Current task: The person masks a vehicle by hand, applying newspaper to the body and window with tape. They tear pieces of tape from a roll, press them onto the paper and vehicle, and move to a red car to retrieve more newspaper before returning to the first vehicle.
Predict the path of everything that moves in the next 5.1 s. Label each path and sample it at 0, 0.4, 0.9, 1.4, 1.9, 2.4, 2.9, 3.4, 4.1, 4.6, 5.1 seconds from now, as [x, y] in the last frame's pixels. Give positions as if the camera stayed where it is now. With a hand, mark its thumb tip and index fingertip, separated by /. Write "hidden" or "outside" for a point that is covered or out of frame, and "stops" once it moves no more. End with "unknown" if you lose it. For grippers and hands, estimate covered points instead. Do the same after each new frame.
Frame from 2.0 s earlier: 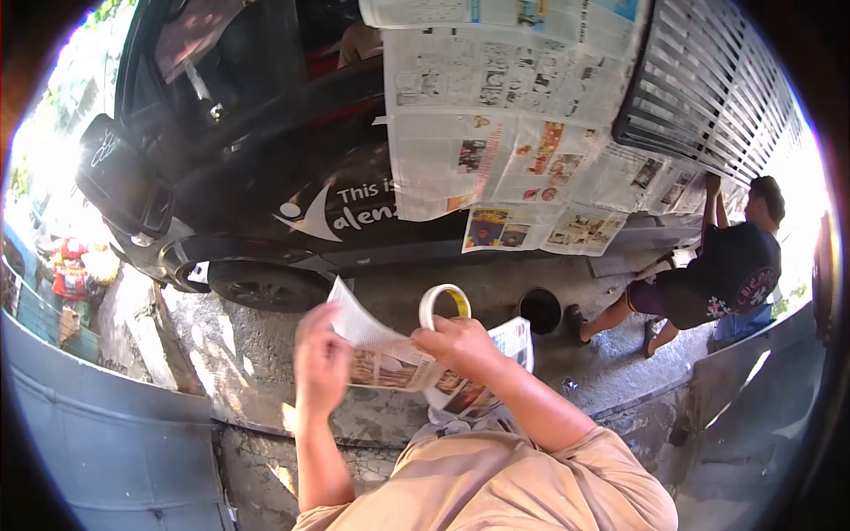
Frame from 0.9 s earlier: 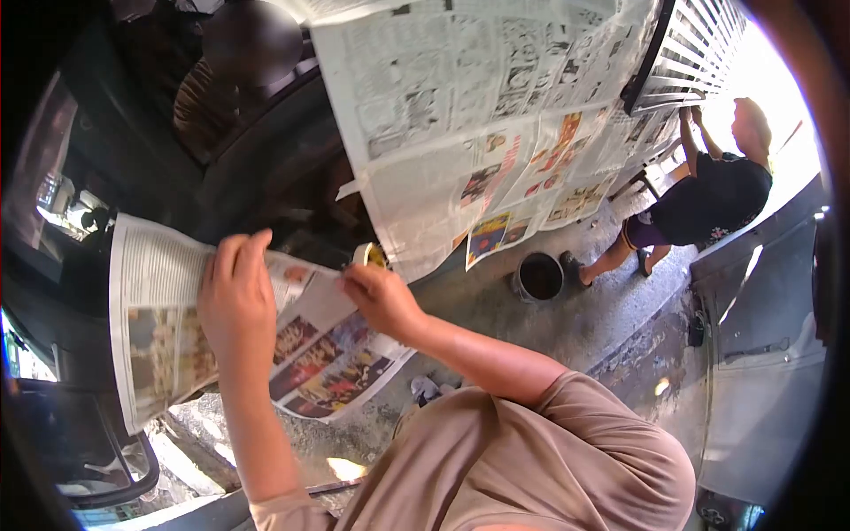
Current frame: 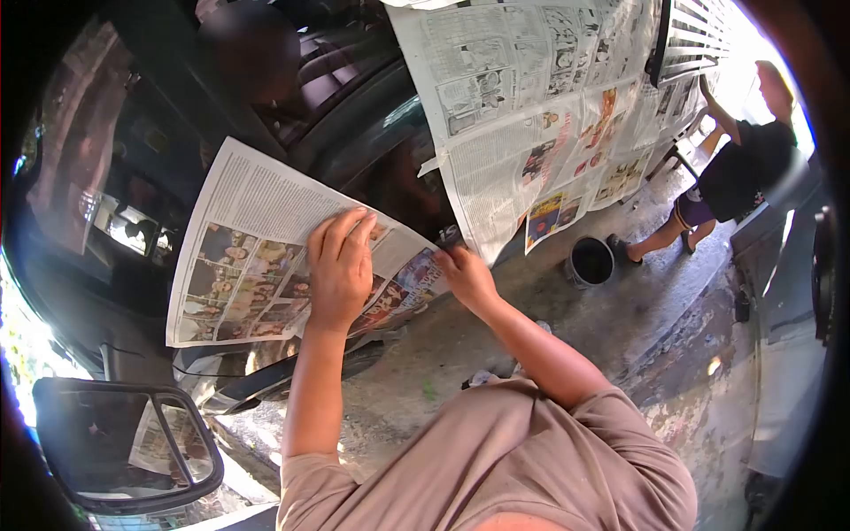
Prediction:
newspaper sheet with colour photos: [292, 263] [287, 271] [276, 271] [277, 269] [279, 269] [284, 267] [286, 264] [302, 270] [301, 273] [308, 276] [316, 280]
roll of masking tape: [504, 317] [519, 340] [410, 239] [418, 239] [418, 239] [418, 244] [405, 265] [432, 249] [422, 243] [426, 247] [466, 278]
left hand: [364, 239]/[373, 215] [368, 242]/[368, 217] [376, 256]/[375, 241] [377, 260]/[374, 249] [381, 256]/[375, 244] [379, 253]/[374, 241] [367, 231]/[363, 229] [367, 209]/[360, 208] [365, 201]/[358, 204] [385, 253]/[392, 216] [398, 258]/[407, 220]
right hand: [437, 255]/[444, 261] [488, 356]/[486, 344] [419, 278]/[405, 247] [426, 280]/[416, 263] [425, 279]/[416, 261] [423, 281]/[415, 253] [424, 309]/[395, 289] [439, 274]/[415, 233] [428, 264]/[403, 228] [429, 266]/[410, 232] [471, 295]/[453, 265]

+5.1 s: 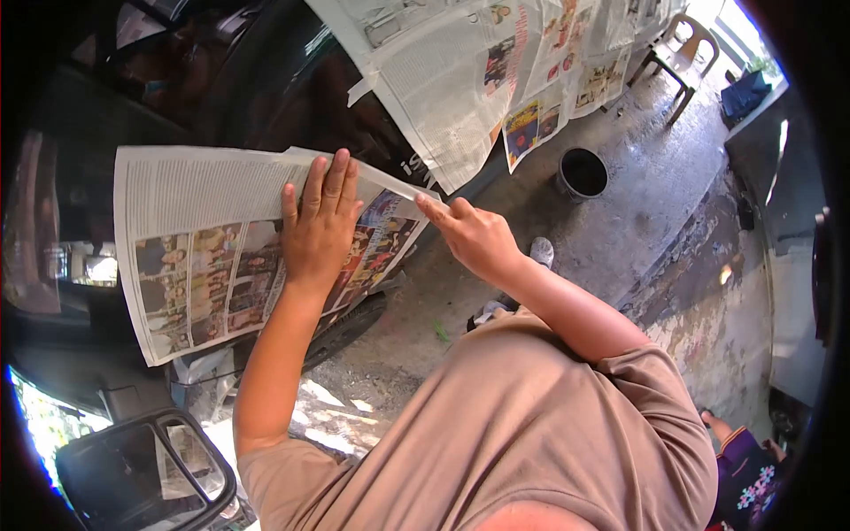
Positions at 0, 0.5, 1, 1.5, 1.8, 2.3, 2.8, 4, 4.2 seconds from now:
newspaper sheet with colour photos: [270, 252] [280, 243] [294, 251] [280, 254] [281, 261] [305, 272] [569, 238] [752, 196] [760, 207]
roll of masking tape: [438, 208] [428, 196] [417, 185] [415, 186] [420, 187] [465, 208] [581, 223] [755, 192] [772, 196]
left hand: [357, 204]/[352, 159] [391, 220]/[392, 185] [397, 220]/[403, 191] [374, 221]/[379, 177] [384, 216]/[394, 181] [428, 212]/[424, 205] [529, 252]/[522, 245] [726, 222]/[727, 189] [717, 217]/[718, 206]
right hand: [449, 227]/[420, 196] [441, 210]/[415, 185] [426, 194]/[403, 172] [419, 198]/[402, 171] [414, 192]/[427, 188] [463, 233]/[471, 219] [553, 259]/[568, 245] [748, 231]/[746, 222] [764, 228]/[762, 221]

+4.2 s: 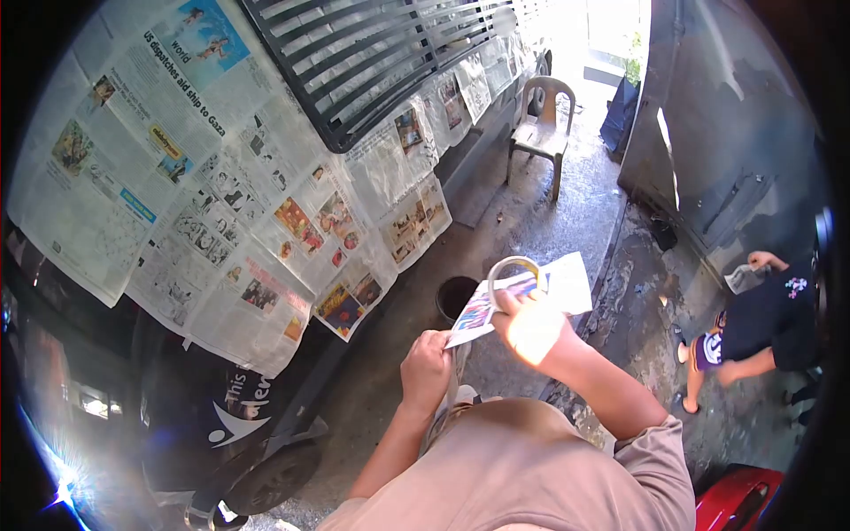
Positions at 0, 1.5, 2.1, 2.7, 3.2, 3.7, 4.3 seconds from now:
newspaper sheet with colour photos: [511, 303] [442, 315] [361, 225] [254, 212] [150, 197] [182, 148] [178, 161]
roll of masking tape: [517, 284] [511, 235] [442, 184] [407, 161] [398, 156] [293, 111] [275, 133]
left hand: [447, 346]/[450, 334] [353, 353]/[287, 359] [268, 262]/[268, 262] [166, 201]/[165, 216] unknown
right hand: [506, 329]/[505, 322] [487, 276]/[483, 265] [414, 166]/[413, 166] [393, 178]/[392, 178] [387, 175]/[384, 172] [276, 124]/[266, 113] [267, 117]/[257, 124]

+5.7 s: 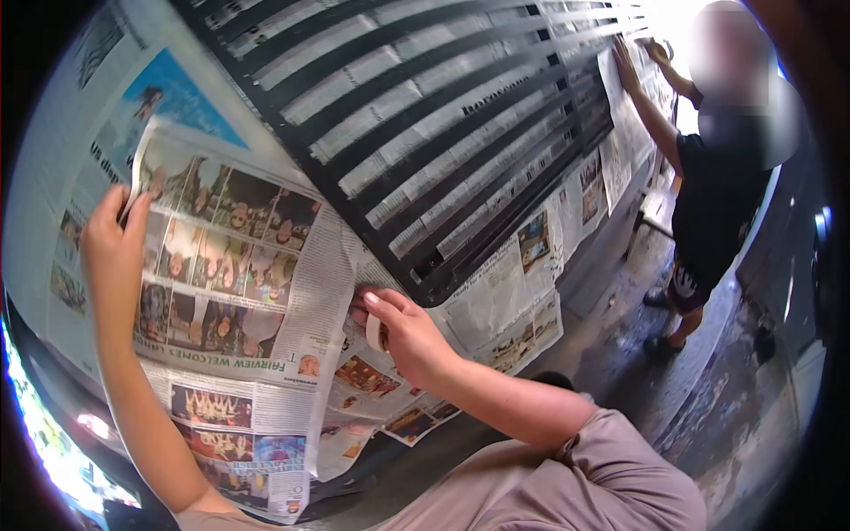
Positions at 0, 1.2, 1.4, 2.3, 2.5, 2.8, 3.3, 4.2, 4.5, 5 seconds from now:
newspaper sheet with colour photos: [226, 339] [245, 342] [249, 345] [226, 374] [235, 361] [230, 357] [228, 373] [240, 380] [254, 370] [273, 404]
roll of masking tape: [377, 325] [379, 350] [385, 351] outside outside outside [472, 154] [560, 369] [431, 449] hidden
left hand: [141, 198]/[131, 210] [198, 159]/[187, 160] [202, 157]/[189, 156] [148, 173]/[136, 135] [147, 171]/[137, 141] [161, 168]/[149, 139] [187, 334]/[167, 304] [199, 385]/[157, 369] [188, 366]/[145, 351] [166, 348]/[132, 339]
right hand: [366, 297]/[355, 294] [377, 300]/[364, 306] [382, 303]/[369, 313] [265, 45]/[291, 20] [237, 50]/[272, 35] [233, 60]/[245, 57] [193, 33]/[213, 29] [503, 368]/[503, 350] [401, 463]/[400, 454] [373, 489]/[365, 469]

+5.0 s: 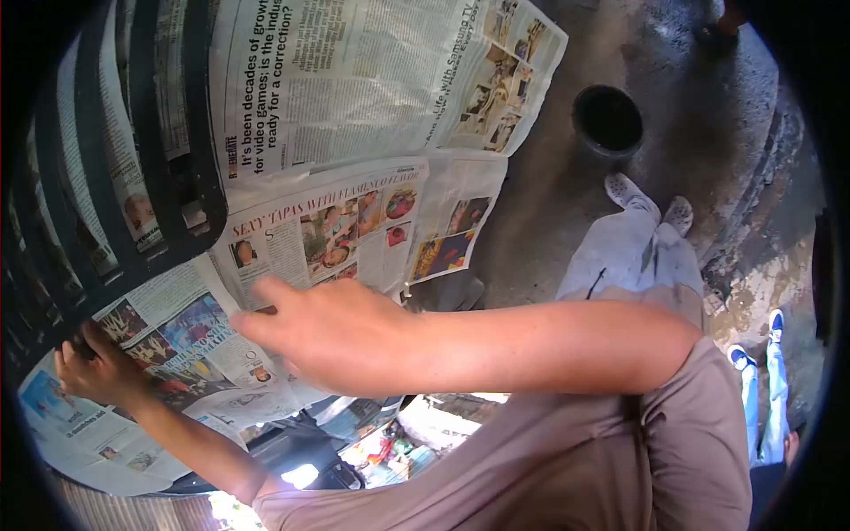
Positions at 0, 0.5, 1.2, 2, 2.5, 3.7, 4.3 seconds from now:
newspaper sheet with colour photos: [133, 299] [126, 298] [133, 290] [105, 275] [97, 270] [78, 271] [93, 236]
roll of masking tape: hidden hidden hidden [229, 320] [198, 16] [200, 1] [191, 4]
left hand: [86, 320]/[68, 335] [73, 325]/[59, 333] [94, 339]/[57, 334] [94, 314]/[56, 310] [97, 297]/[62, 295] [159, 303]/[141, 284] [196, 275]/[177, 258]
right hand: [295, 352]/[261, 325] [256, 311]/[213, 279] [228, 306]/[198, 281] [212, 289]/[192, 245] [184, 81]/[185, 53] [161, 92]/[172, 74] [164, 81]/[178, 59]

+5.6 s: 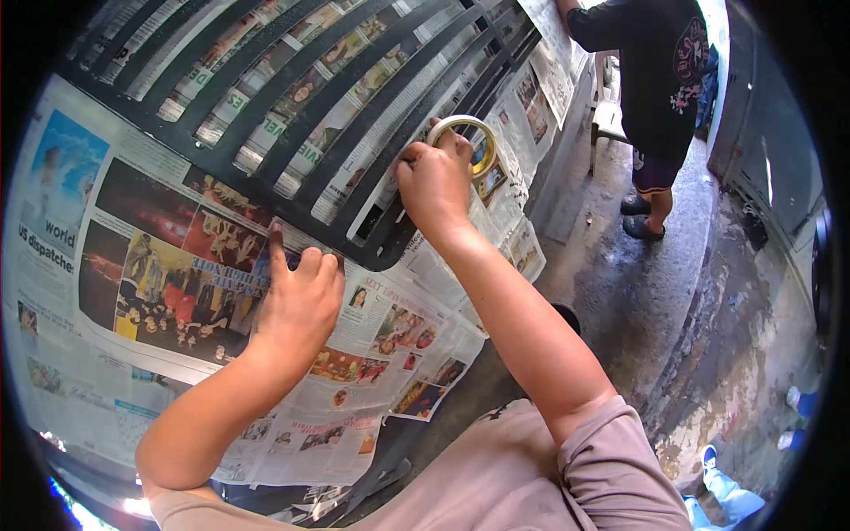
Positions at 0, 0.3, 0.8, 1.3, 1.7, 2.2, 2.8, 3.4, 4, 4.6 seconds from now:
roll of masking tape: [462, 147] [462, 147] [462, 145] [461, 145] [461, 144] [462, 146] [473, 267] [428, 264] [438, 230] [492, 344]
left hand: [327, 291]/[327, 273] [327, 291]/[329, 273] [355, 314]/[333, 260] [350, 316]/[352, 261] [359, 315]/[361, 253] [363, 307]/[364, 245] [361, 309]/[365, 252] [362, 310]/[362, 248] [355, 338]/[340, 273] [344, 393]/[292, 361]
right hand: [402, 166]/[405, 157] [404, 165]/[405, 157] [403, 164]/[405, 157] [403, 164]/[406, 157] [403, 166]/[405, 158] [402, 163]/[404, 158] [427, 206]/[416, 178] [378, 230]/[364, 208] [401, 192]/[400, 161] [489, 354]/[480, 333]

